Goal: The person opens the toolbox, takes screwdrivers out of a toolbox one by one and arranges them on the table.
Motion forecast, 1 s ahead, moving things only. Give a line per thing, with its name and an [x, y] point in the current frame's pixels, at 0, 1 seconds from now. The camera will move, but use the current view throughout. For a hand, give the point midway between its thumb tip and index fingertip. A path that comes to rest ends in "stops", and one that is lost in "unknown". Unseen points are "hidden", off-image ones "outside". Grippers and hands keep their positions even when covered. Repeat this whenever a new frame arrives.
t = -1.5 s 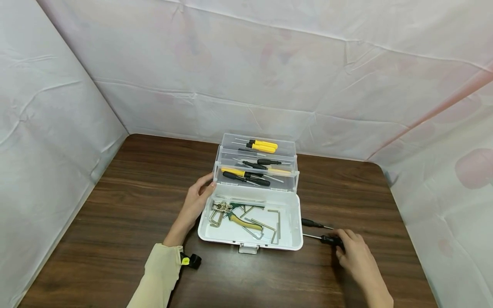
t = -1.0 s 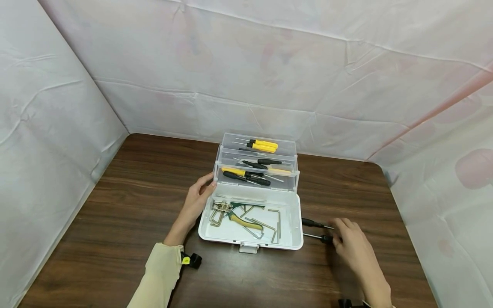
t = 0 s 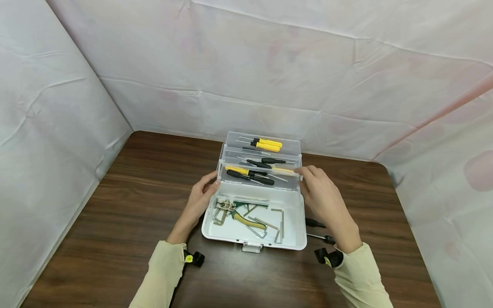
right hand: [298, 178] [268, 163]

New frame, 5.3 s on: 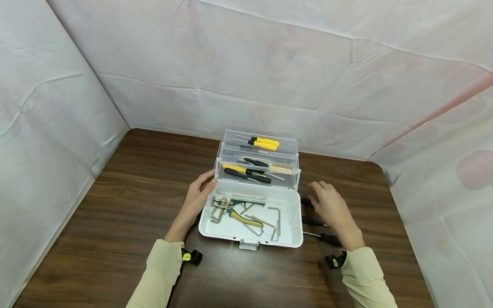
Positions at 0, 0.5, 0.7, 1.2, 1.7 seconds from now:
right hand: [309, 193] [303, 183] [303, 177] [296, 166] [279, 157]

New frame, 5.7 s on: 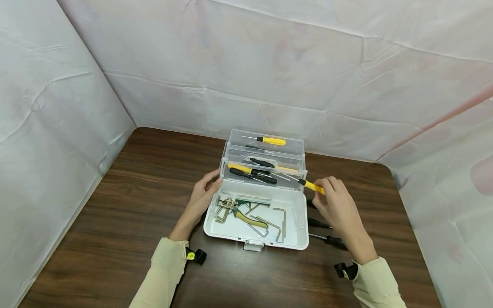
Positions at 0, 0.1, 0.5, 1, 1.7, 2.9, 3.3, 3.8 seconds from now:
yellow-handled screwdriver: hidden [312, 187] [324, 199] [330, 213] [325, 221] [318, 215] stops

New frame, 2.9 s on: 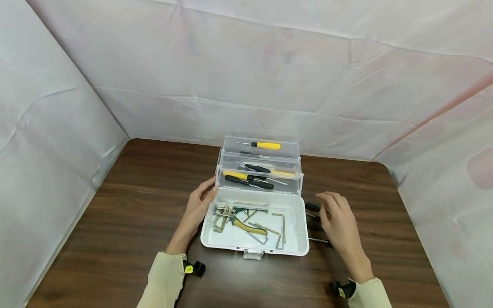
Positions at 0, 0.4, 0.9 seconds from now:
right hand: [321, 202] [303, 186] [267, 168]

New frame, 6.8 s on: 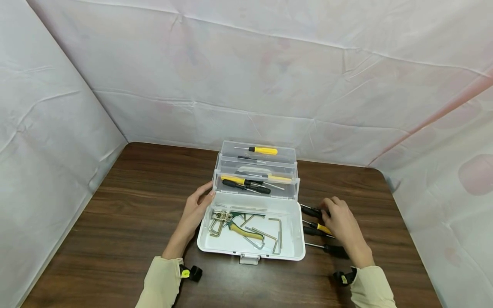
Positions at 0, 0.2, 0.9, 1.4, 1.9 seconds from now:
right hand: [322, 211] [320, 204] [300, 195] [275, 192] [260, 193]

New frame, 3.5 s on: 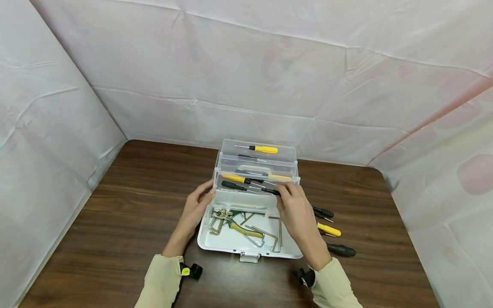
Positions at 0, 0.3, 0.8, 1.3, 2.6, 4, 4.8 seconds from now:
small black screwdriver: [270, 191] [277, 193] [293, 196] [308, 202] [322, 221] [320, 220] hidden
right hand: [276, 195] [284, 196] [299, 200] [314, 207] [329, 224] [327, 223] [311, 206]

